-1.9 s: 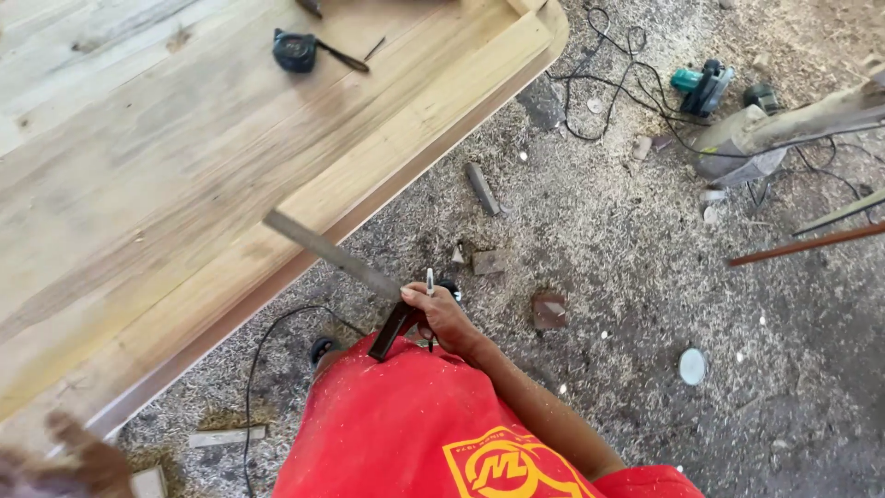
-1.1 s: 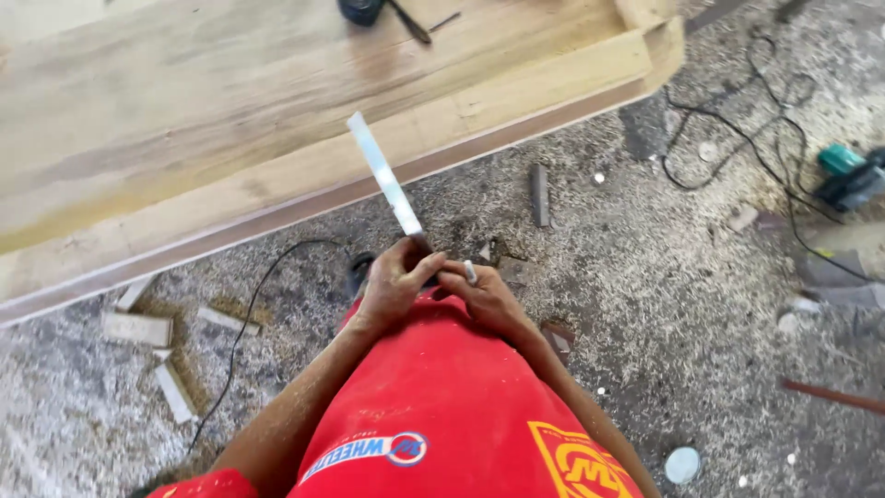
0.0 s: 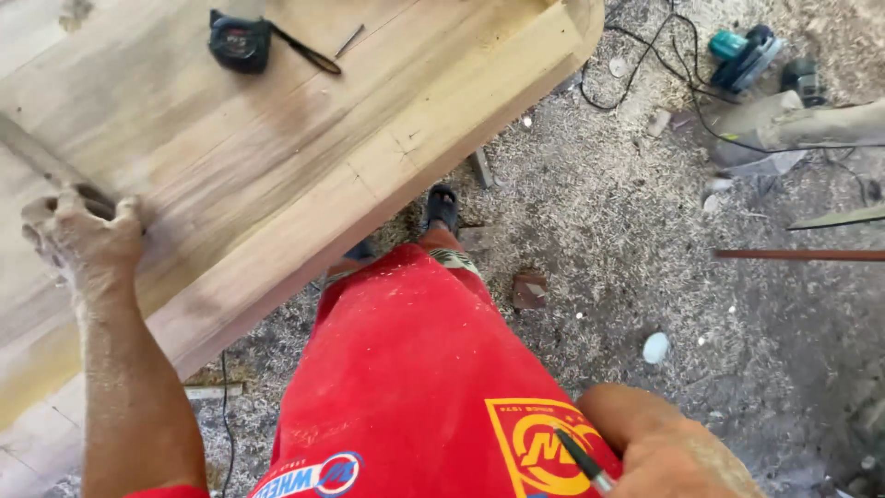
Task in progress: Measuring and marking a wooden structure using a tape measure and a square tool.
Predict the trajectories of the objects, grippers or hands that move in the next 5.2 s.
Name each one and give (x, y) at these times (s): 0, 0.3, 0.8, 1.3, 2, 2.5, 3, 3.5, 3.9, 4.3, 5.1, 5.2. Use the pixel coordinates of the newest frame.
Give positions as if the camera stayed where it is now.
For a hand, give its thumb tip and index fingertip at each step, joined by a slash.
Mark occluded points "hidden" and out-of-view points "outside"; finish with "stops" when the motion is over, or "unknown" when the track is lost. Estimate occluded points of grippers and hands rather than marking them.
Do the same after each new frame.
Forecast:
metal try square with black handle: (50, 169) (63, 223) stops
black tape measure with green blade: (239, 44) (239, 44) (181, 68) (178, 133) (399, 230) (475, 209) (444, 228) (321, 283) (302, 280) (294, 271) (416, 252) (439, 244)
white pen: (592, 470) (605, 305) (621, 118) (549, 199) (441, 195) (483, 170) (525, 138) (619, 41) (586, 35) (579, 34) outside outside
left hand: (134, 205)/(91, 195) (198, 162)/(151, 131) (212, 121)/(195, 46) (114, 116)/(191, 98) (380, 260)/(374, 203) (467, 239)/(445, 185) (432, 263)/(405, 246) (277, 318)/(266, 319) (260, 301)/(243, 306) (252, 289)/(239, 297) (403, 241)/(401, 244) (433, 222)/(431, 230)
right hand: (612, 403)/(636, 370) (646, 475)/(668, 413) (575, 117)/(563, 106) (510, 194)/(498, 189) (426, 241)/(405, 201) (488, 217)/(466, 202) (524, 162)/(518, 168) (593, 39)/(590, 38) (565, 28)/(559, 29) (559, 33)/(552, 32) outside outside

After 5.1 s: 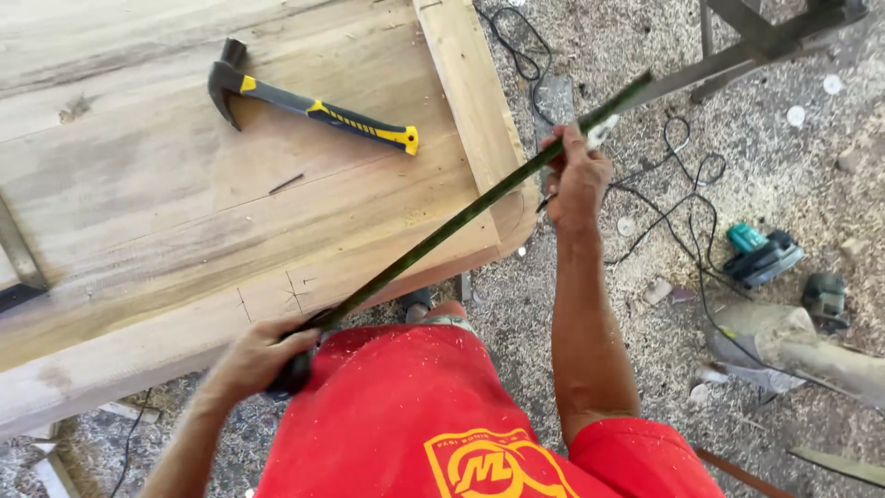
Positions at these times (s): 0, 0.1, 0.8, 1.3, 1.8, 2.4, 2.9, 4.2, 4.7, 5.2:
black tape measure with green blade: (290, 368) (329, 359) (492, 337) (514, 300) (518, 284) (514, 276) (518, 271) (516, 271) (516, 272) (508, 273)
white pen: (584, 152) (543, 150) (528, 284) (515, 242) (519, 228) (515, 216) (519, 211) (523, 214) (520, 213) (532, 213)
left hand: (311, 336)/(316, 333) (349, 324)/(351, 327) (444, 324)/(439, 298) (368, 271)/(369, 264) (380, 268)/(380, 257) (374, 256)/(374, 251) (374, 254)/(374, 248) (377, 253)/(376, 249) (377, 251)/(377, 248) (378, 249)/(381, 242)
right hand: (574, 128)/(562, 133) (529, 137)/(516, 140) (504, 277)/(491, 294) (497, 244)/(496, 266) (501, 229)/(502, 250) (496, 223)/(493, 242) (499, 223)/(493, 237) (503, 226)/(493, 233) (499, 220)/(493, 237) (507, 215)/(496, 228)

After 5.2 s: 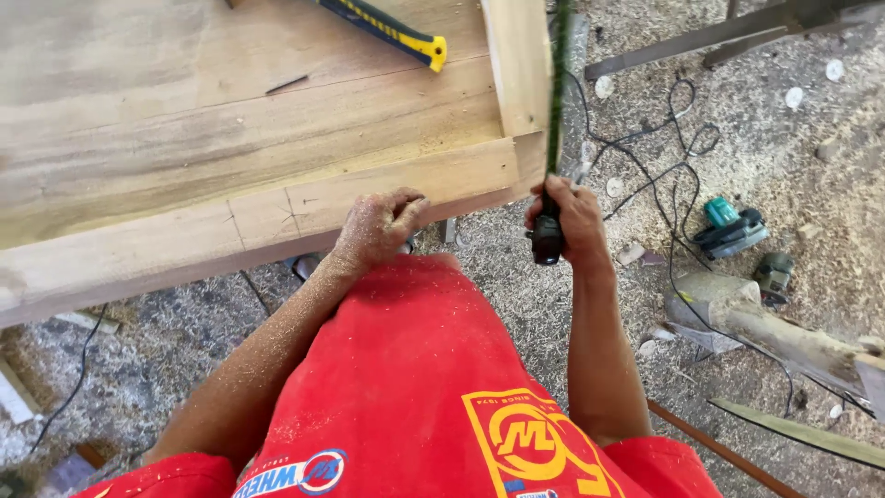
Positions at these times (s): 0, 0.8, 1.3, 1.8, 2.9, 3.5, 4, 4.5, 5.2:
black tape measure with green blade: (548, 238) (383, 251) (356, 235) (343, 240) (299, 241) stops
white pen: (579, 177) (441, 218) (411, 213) (393, 224) (405, 214) (468, 165) (467, 179) (457, 187) (419, 190)
left hand: (422, 205)/(423, 198) (401, 215)/(393, 218) (373, 194)/(364, 196) (357, 202)/(350, 202) (307, 205)/(298, 203) stops
right hand: (552, 178)/(539, 191) (417, 210)/(413, 228) (384, 195)/(382, 205) (369, 204)/(362, 211) (382, 186)/(381, 193) (461, 162)/(464, 137) (466, 180)/(460, 144) (467, 153)/(430, 174) (383, 190)/(380, 186)

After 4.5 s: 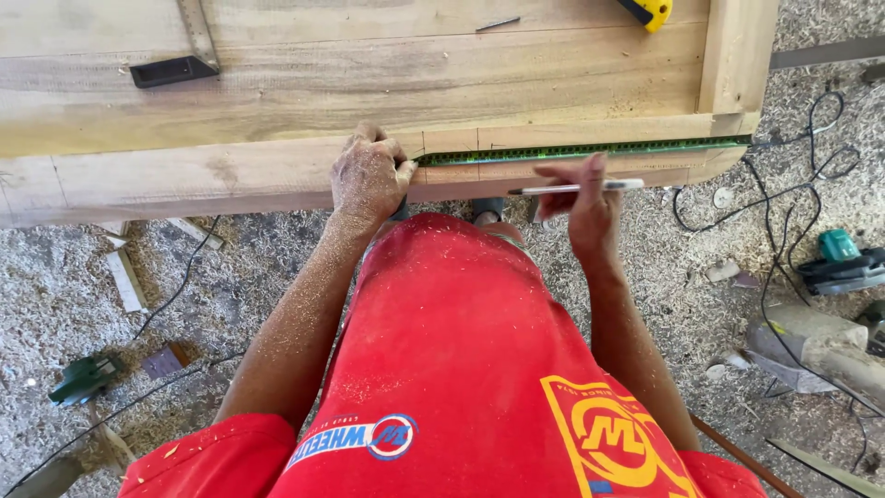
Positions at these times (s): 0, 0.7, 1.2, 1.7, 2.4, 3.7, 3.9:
white pen: (578, 188) (529, 180) (530, 182) (528, 181) (523, 189) (541, 189) (598, 193)
right hand: (604, 156)/(550, 167) (493, 172)/(491, 166) (495, 173)/(492, 169) (493, 171)/(491, 167) (488, 176)/(488, 174) (511, 163)/(512, 168) (576, 159)/(567, 178)

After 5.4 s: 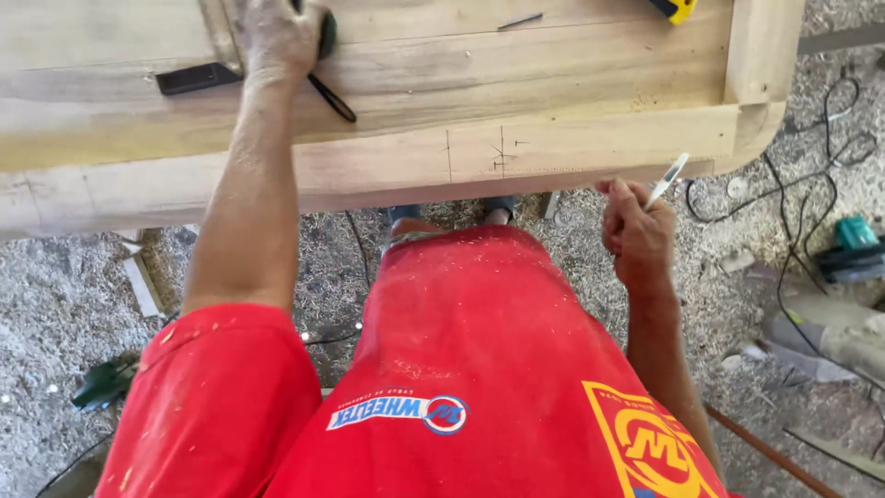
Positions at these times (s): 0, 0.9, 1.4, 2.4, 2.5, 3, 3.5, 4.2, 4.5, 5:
metal try square with black handle: (219, 39) (482, 125) (518, 110) (507, 109) (506, 98) (510, 100) (495, 129) (388, 123) (345, 144) outside
white pen: (660, 190) (537, 186) (559, 183) (552, 179) (558, 201) (559, 187) (566, 172) (586, 222) (676, 251) (452, 225)
left hand: (318, 2)/outside (471, 214)/(469, 195) (484, 208)/(509, 172) (480, 191)/(502, 166) (481, 189)/(505, 166) (482, 196)/(506, 165) (475, 206)/(496, 180) (401, 207)/(412, 177) (383, 213)/(381, 192) (378, 258)/(362, 232)
right hand: (620, 182)/(600, 190) (495, 196)/(483, 192) (514, 184)/(509, 189) (527, 152)/(526, 145) (527, 179)/(523, 178) (532, 160)/(530, 151) (540, 145)/(540, 133) (555, 201)/(552, 199) (657, 218)/(645, 218) (409, 234)/(398, 219)

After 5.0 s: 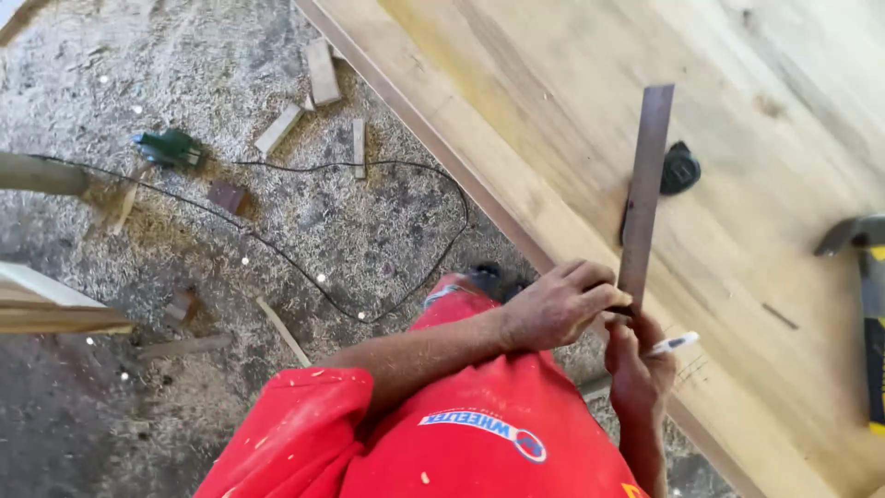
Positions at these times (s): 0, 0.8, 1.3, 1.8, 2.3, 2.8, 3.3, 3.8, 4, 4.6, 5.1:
metal try square with black handle: (640, 221) outside (349, 0) outside outside outside stops
black tape measure with green blade: (678, 169) (678, 169) (678, 169) (678, 169) (678, 169) (658, 168) (431, 157) (408, 158) (414, 159) (538, 223) (561, 237)
white pen: (664, 347) (576, 239) (567, 243) (609, 221) (638, 161) (698, 160) (461, 144) (415, 141) (412, 146) (590, 258) (605, 242)
left hand: (602, 316)/(629, 295) (421, 183)/(428, 173) (399, 152)/(402, 149) (388, 139)/(392, 136) (359, 120)/(364, 117) (369, 126)/(375, 120) (411, 144)/(422, 153) (407, 162)/(420, 165) (410, 155)/(418, 162) outside/(319, 11) outside
right hand: (623, 319)/(619, 300) (555, 226)/(544, 235) (545, 234)/(551, 234) (595, 206)/(596, 209) (608, 156)/(614, 161) (647, 164)/(665, 170) (425, 171)/(456, 163) (396, 176)/(430, 147) (391, 162)/(418, 157) (576, 261)/(591, 267) (589, 243)/(612, 253)

